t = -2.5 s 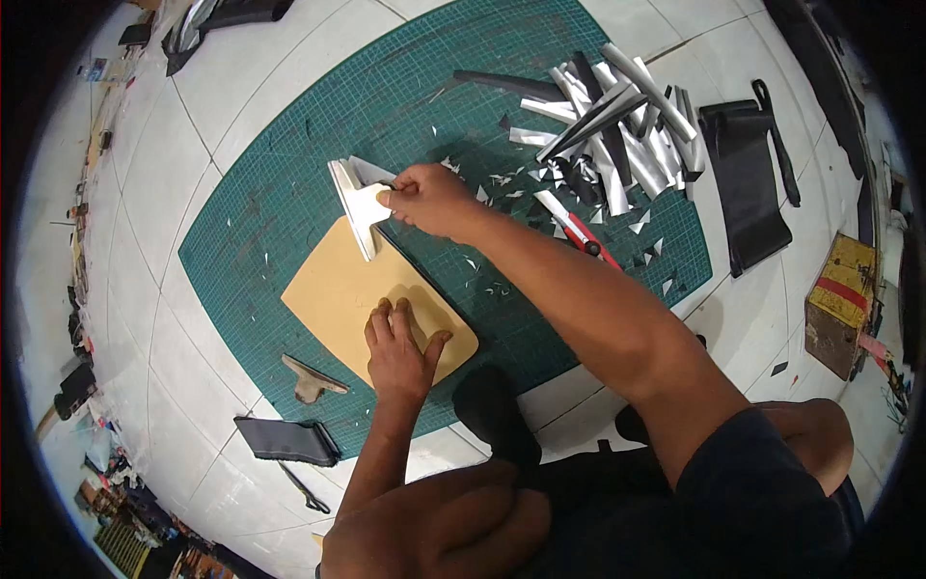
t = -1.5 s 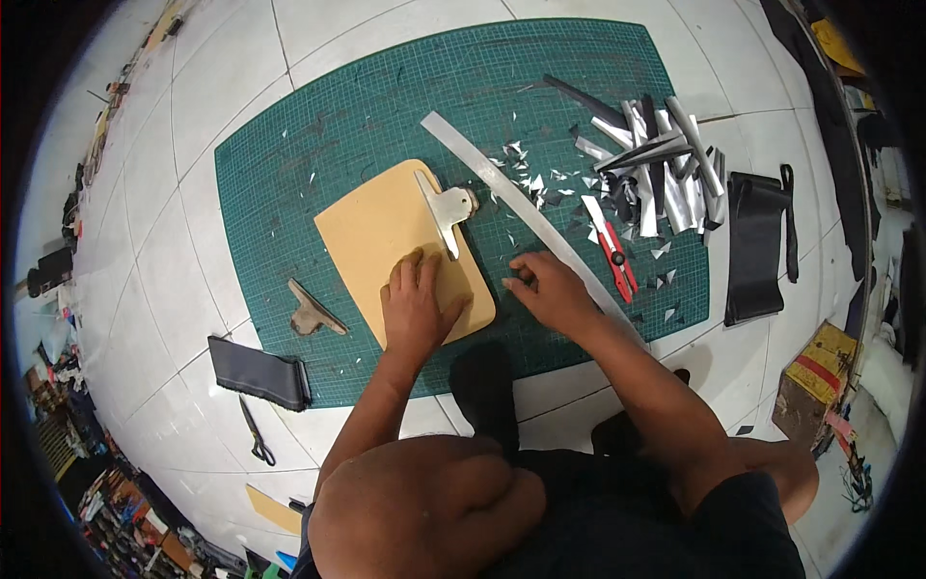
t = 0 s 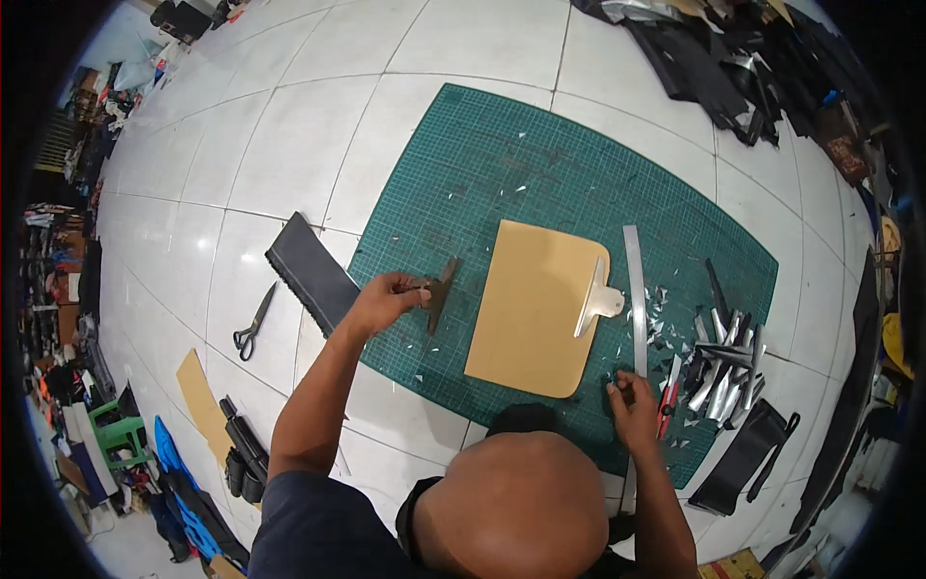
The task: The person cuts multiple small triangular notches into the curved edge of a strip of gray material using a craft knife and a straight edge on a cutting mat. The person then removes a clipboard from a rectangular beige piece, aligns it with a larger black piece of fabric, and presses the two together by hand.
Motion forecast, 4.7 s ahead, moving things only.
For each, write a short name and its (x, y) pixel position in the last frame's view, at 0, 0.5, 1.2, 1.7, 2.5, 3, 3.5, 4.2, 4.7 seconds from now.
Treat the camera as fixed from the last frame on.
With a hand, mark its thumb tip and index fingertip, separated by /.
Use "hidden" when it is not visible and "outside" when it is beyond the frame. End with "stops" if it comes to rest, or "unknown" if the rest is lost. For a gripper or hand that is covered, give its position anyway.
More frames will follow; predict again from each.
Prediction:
beige cardboard template on black fabric sheets: (535, 308) (535, 308) (535, 308) (536, 310) (481, 293) (518, 301) (513, 299) (506, 293) (506, 293)
shiny silver bulldog clip: (600, 300) (600, 300) (600, 300) (599, 299) (507, 226) (524, 231) stops
tarnished metal bulldog clip: (438, 292) (474, 184) (497, 233) (491, 268) (415, 287) (442, 305) stops
long steel ruler: (639, 347) (639, 347) (639, 347) (639, 347) (637, 369) (630, 376) (580, 354) (574, 360) (572, 362)
left hand: (427, 290)/(419, 285) (450, 181)/(453, 184) (475, 219)/(476, 224) (469, 253)/(470, 257) (394, 285)/(398, 290) (523, 343)/(543, 299) (529, 353)/(549, 303) (564, 327)/(576, 282) (562, 327)/(575, 278)
right hand: (612, 385)/(620, 373) (618, 381)/(622, 375) (619, 384)/(622, 378) (612, 390)/(614, 386) (622, 413)/(642, 407) (624, 411)/(637, 413) (563, 404)/(579, 392) (554, 406)/(571, 396) (551, 409)/(567, 399)

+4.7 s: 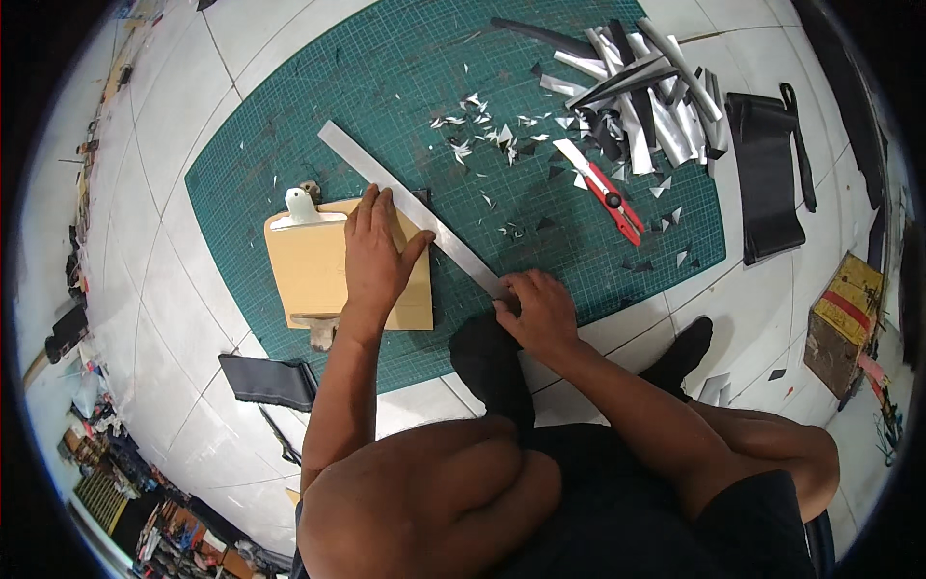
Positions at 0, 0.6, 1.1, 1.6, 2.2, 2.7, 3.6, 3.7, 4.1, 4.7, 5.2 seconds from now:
red craft knife: (605, 193) (605, 193) (605, 193) (594, 182) (448, 220) (439, 217) (444, 215) (465, 241) (456, 220) (474, 243) (446, 220)
right hand: (502, 302)/(508, 279) (501, 305)/(506, 281) (500, 307)/(505, 282) (586, 206)/(609, 178) (466, 252)/(472, 222) (463, 257)/(469, 234) (470, 258)/(475, 233) (488, 274)/(493, 249) (476, 262)/(483, 237) (502, 272)/(504, 256) (470, 251)/(473, 230)

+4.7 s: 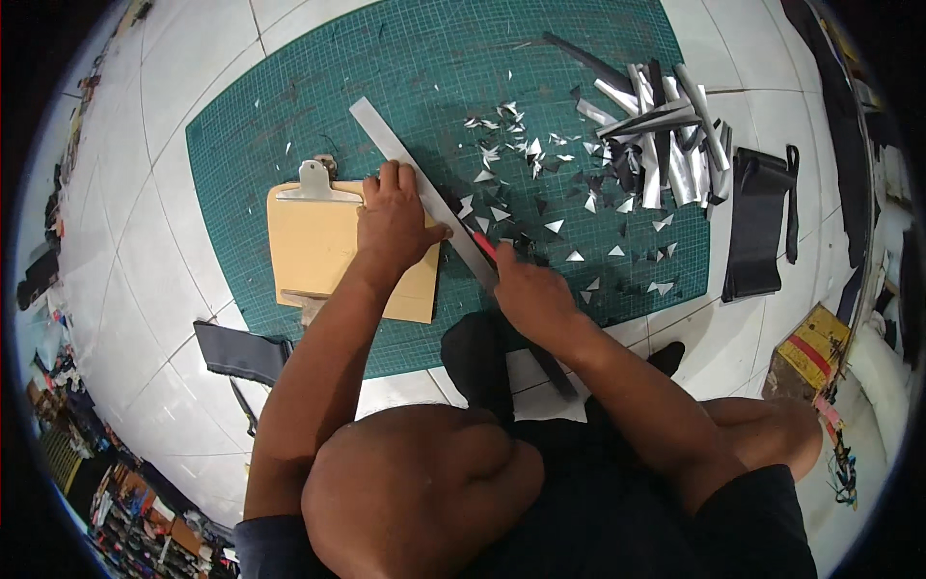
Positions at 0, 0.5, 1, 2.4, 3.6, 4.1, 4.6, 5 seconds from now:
beige cardboard template on black fabric sheets: (350, 250) (350, 250) (350, 250) (350, 250) (344, 237) (336, 232) stops
shiny silver bulldog clip: (315, 182) (315, 182) (315, 182) (315, 182) (312, 159) stops
tarnished metal bulldog clip: (307, 304) (307, 304) (307, 304) (307, 304) (286, 284) stops
long steel ruler: (466, 248) (462, 244) (464, 250) (464, 250) (492, 223) (477, 252) stops
red craft knife: (485, 245) (461, 218) (483, 240) (485, 254) (539, 228) (501, 273) (511, 283) (514, 285)
left hand: (443, 230)/(405, 167) (443, 229)/(407, 168) (439, 227)/(404, 169) (442, 229)/(404, 170) (376, 204)/(315, 161) (397, 210)/(366, 175) (415, 210)/(375, 171) (415, 211)/(374, 166)
right hand: (506, 276)/(509, 261) (479, 252)/(484, 232) (502, 275)/(507, 253) (507, 282)/(510, 268) (529, 254)/(546, 228) (513, 298)/(520, 269) (525, 305)/(527, 267) (526, 304)/(527, 267)

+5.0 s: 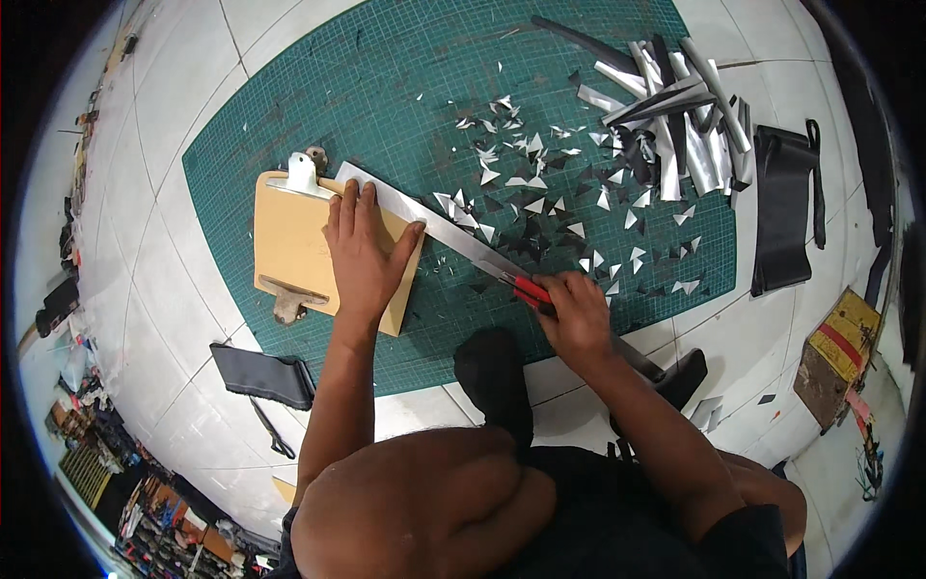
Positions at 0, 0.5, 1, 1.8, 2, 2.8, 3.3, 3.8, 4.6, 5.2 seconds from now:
long steel ruler: (485, 258) (485, 256) (450, 238) (455, 237) (446, 236) (442, 235) (465, 249) (471, 254) (485, 267) (487, 261)
red craft knife: (528, 291) (529, 261) (438, 218) (446, 212) (435, 218) (436, 218) (456, 224) (469, 239) (496, 238) (515, 266)
right hand: (541, 311)/(538, 273) (525, 288)/(537, 260) (466, 244)/(468, 229) (479, 239)/(479, 222) (467, 243)/(467, 224) (465, 245)/(466, 227) (492, 254)/(489, 236) (495, 258)/(492, 243) (512, 271)/(526, 246) (516, 291)/(537, 270)

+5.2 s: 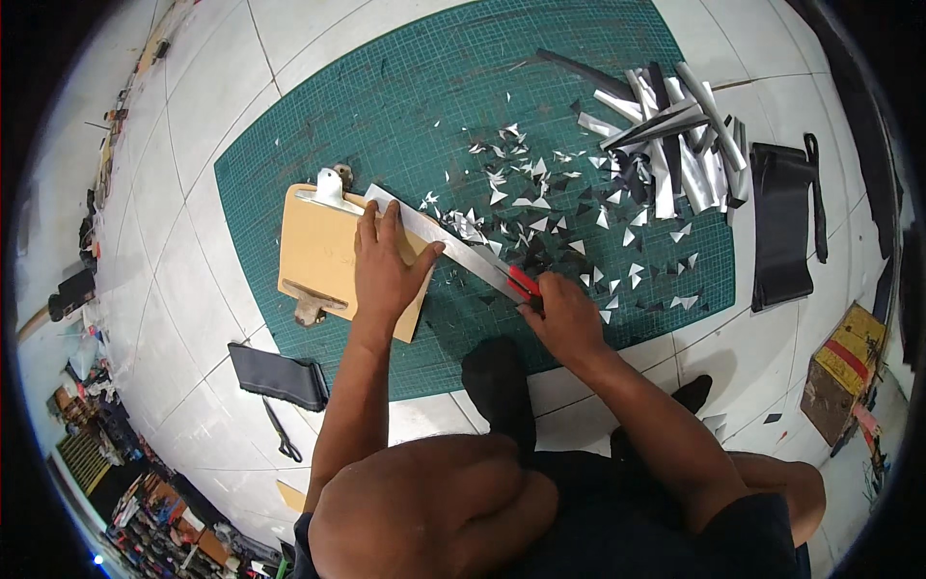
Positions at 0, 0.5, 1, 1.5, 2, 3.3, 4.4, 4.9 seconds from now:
shiny silver bulldog clip: (328, 190) (328, 193) (320, 212) stops
tarnished metal bulldog clip: (310, 303) (321, 306) (325, 327) stops
long steel ruler: (495, 276) (509, 249) (525, 247) stops
red craft knife: (521, 282) (531, 265) (481, 250) (469, 242) (462, 244) (456, 228) (452, 221) (452, 220)
left hand: (435, 241)/(389, 198) (337, 217)/(287, 193) (417, 225)/(392, 223) (423, 221)/(392, 225) (423, 220)/(392, 227) (413, 218)/(393, 234) stops
right hand: (522, 305)/(541, 286) (533, 285)/(552, 271) (484, 276)/(501, 258) (478, 267)/(492, 251) (480, 267)/(490, 254) (475, 249)/(485, 231) (472, 238)/(481, 219) (483, 232)/(485, 216)

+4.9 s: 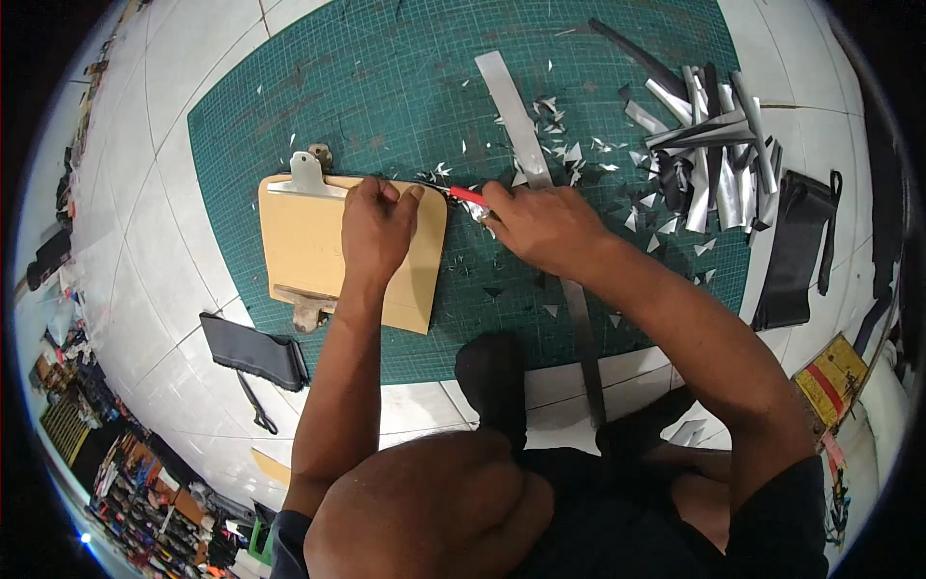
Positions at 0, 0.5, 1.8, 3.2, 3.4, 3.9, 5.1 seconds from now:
beige cardboard template on black fabric sheets: (346, 252) (362, 253) (365, 271) stops
shiny silver bulldog clip: (307, 175) (307, 177) (285, 261) stops
tarnished metal bulldog clip: (307, 307) (325, 305) (380, 347) stops
long steel ruler: (540, 181) (557, 237) (465, 265) (468, 268) (466, 269) (470, 269) (462, 261)
red craft knife: (466, 195) (574, 248) (518, 263) (505, 291) (503, 293) (507, 282) (456, 238)
left hand: (418, 186)/(395, 203) (340, 179)/(297, 155) (376, 210)/(356, 182) (395, 211)/(366, 172) (395, 213)/(365, 175) (400, 215)/(359, 160) (405, 215)/(354, 158)
right hand: (500, 213)/(505, 196) (568, 279)/(590, 255) (506, 288)/(521, 269) (508, 316)/(521, 299) (506, 316)/(521, 299) (507, 310)/(521, 289) (476, 266)/(481, 248)

